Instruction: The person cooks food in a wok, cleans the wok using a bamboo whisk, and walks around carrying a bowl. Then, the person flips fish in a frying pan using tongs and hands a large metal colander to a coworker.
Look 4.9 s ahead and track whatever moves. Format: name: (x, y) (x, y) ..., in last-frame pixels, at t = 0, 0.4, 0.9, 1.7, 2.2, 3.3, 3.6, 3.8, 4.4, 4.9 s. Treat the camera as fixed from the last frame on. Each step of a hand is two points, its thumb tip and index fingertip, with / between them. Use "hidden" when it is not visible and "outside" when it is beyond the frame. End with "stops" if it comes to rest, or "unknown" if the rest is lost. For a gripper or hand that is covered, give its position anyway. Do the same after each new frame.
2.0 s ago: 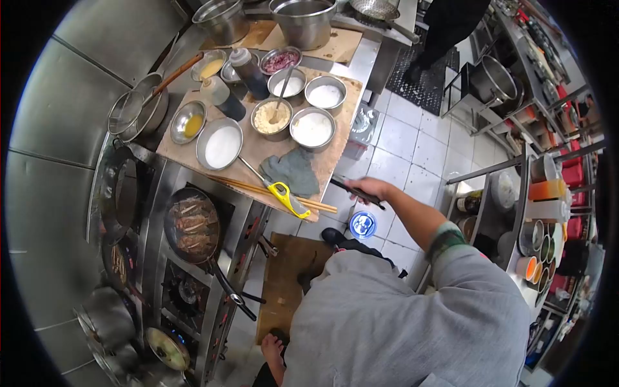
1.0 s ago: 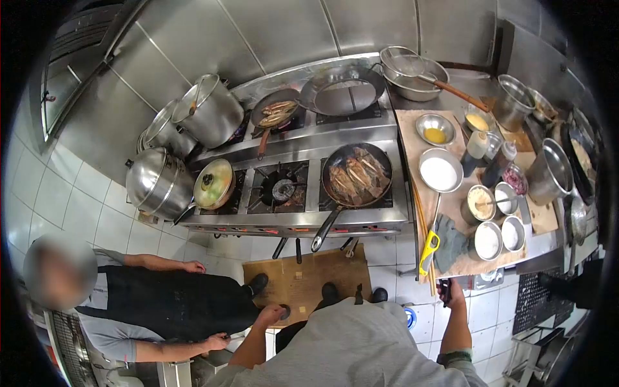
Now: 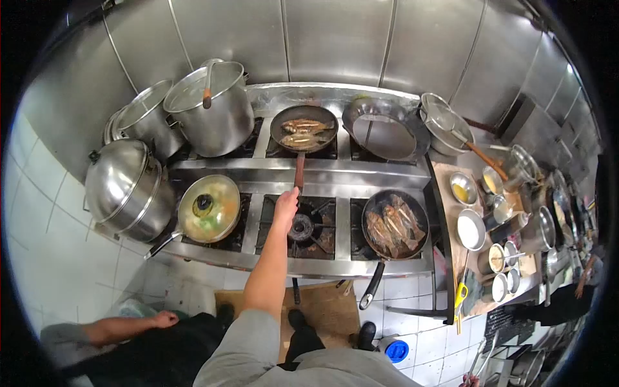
metal tongs: (481, 363) (493, 298) (376, 230) (372, 229) (376, 220) (379, 197) (380, 180) (378, 172) (382, 172) (383, 201)
frying pan with wooden handle: (304, 130) (303, 140) (310, 220) (324, 223) (319, 217) (319, 205) (319, 199) (319, 198) (321, 198) (325, 203)
browned whole fish: (306, 126) (302, 135) (312, 213) (325, 209) (321, 203) (318, 184) (312, 175) (313, 171) (316, 171) (324, 185)
pale golden whole fish: (303, 141) (299, 152) (305, 241) (319, 247) (313, 241) (311, 230) (310, 226) (309, 226) (311, 228) (313, 233)
left hand: (295, 188)/(295, 193) (311, 195)/(305, 201) (303, 321)/(297, 321) (312, 334)/(304, 333) (309, 329)/(302, 327) (306, 324)/(299, 321) (300, 321)/(294, 320) (296, 321)/(291, 319) (297, 324)/(292, 322) (303, 324)/(296, 326)
right hand: (476, 373)/(466, 374) (481, 338)/(495, 317) (412, 251)/(401, 224) (417, 249)/(406, 223) (416, 241)/(405, 214) (421, 211)/(406, 189) (424, 193)/(409, 172) (423, 186)/(409, 163) (429, 185)/(413, 161) (429, 212)/(410, 189)

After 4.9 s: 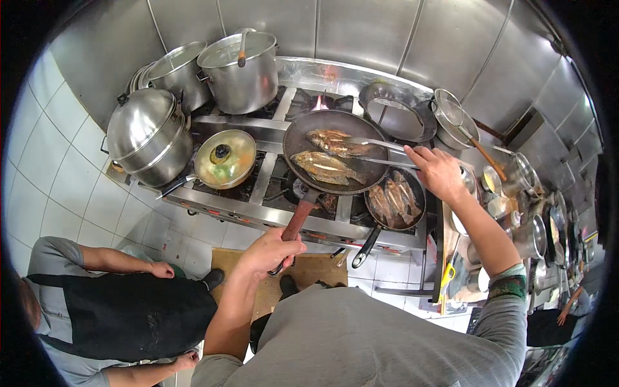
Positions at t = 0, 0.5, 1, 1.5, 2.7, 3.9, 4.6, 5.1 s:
metal tongs: (386, 155) (393, 163) (380, 155) (389, 138) (398, 122) (374, 191) (366, 182) (384, 147)
frying pan with wooden handle: (337, 152) (345, 150) (350, 153) (342, 157) (336, 167) (341, 163) (341, 159) (342, 157)
browned whole fish: (337, 143) (345, 140) (351, 136) (343, 126) (338, 145) (337, 148) (337, 144) (333, 134)
pale golden whole fish: (325, 167) (335, 166) (339, 169) (331, 172) (329, 185) (332, 178) (337, 167) (340, 151)
left hand: (305, 246)/(299, 249) (318, 252)/(312, 252) (327, 258)/(321, 257) (324, 260)/(317, 260) (316, 271)/(310, 270) (323, 258)/(317, 258) (332, 249)/(326, 249) (332, 250)/(325, 248)
right hand: (424, 172)/(409, 147) (428, 186)/(419, 157) (411, 184)/(407, 157) (419, 160)/(414, 138) (433, 133)/(422, 119) (408, 210)/(399, 183) (397, 206)/(393, 180) (417, 164)/(410, 147)

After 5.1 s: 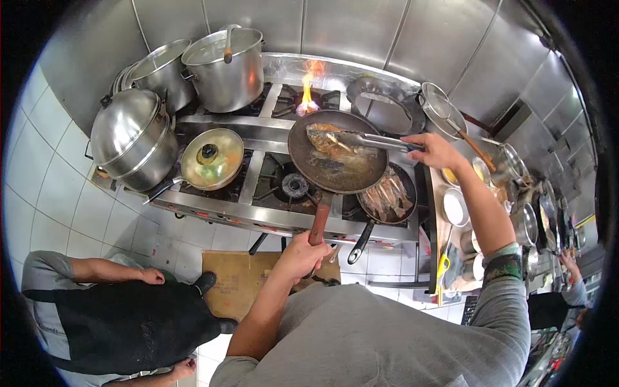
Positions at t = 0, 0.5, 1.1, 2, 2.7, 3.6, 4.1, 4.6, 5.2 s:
metal tongs: (378, 141) (374, 142) (380, 133) (367, 179) (439, 261) (446, 341) (408, 347) (418, 309) (409, 294)
frying pan with wooden handle: (338, 152) (335, 151) (335, 147) (330, 151) (300, 101) (307, 91) stops
browned whole fish: (327, 129) (327, 129) (329, 133) (332, 138) (297, 95) (303, 87) (307, 91) stops
pale golden whole fish: (334, 146) (326, 145) (332, 136) (326, 165) (303, 109) (310, 99) stops
left hand: (331, 248)/(324, 247) (328, 248)/(322, 247) (328, 245)/(321, 244) (322, 241)/(316, 240) (305, 147)/(301, 149) (311, 121)/(311, 131) (295, 191)/(291, 190) (300, 267)/(296, 255) (318, 321)/(311, 311)
right hand: (412, 158)/(404, 141) (406, 150)/(394, 137) (413, 145)/(402, 133) (410, 189)/(400, 167) (435, 276)/(447, 262) (437, 346)/(442, 343) (428, 348)/(421, 348) (443, 312)/(435, 316) (437, 300)/(432, 301)

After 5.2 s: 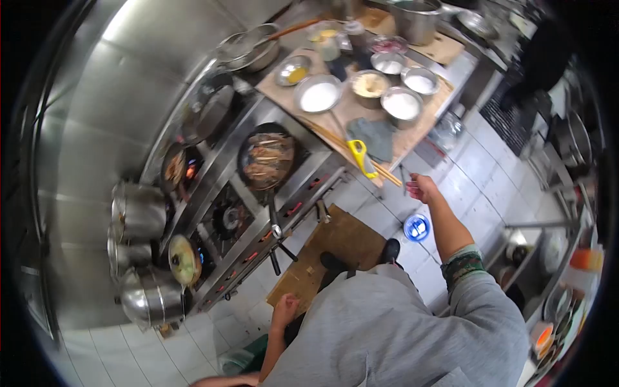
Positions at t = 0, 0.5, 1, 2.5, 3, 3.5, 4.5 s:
left hand: (297, 300)/(291, 295) (308, 264)/(308, 259) (354, 270)/(356, 262) outside outside outside unknown
right hand: (409, 173)/(408, 178) (425, 295)/(420, 298) (362, 358)/(357, 357) outside outside outside unknown

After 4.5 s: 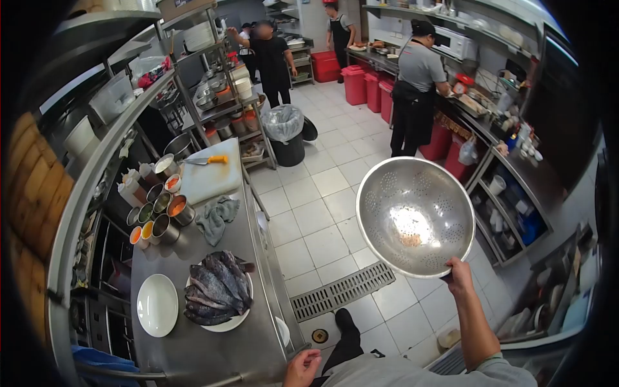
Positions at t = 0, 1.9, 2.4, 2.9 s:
large metal colander: (415, 217) hidden (312, 61) (298, 56)

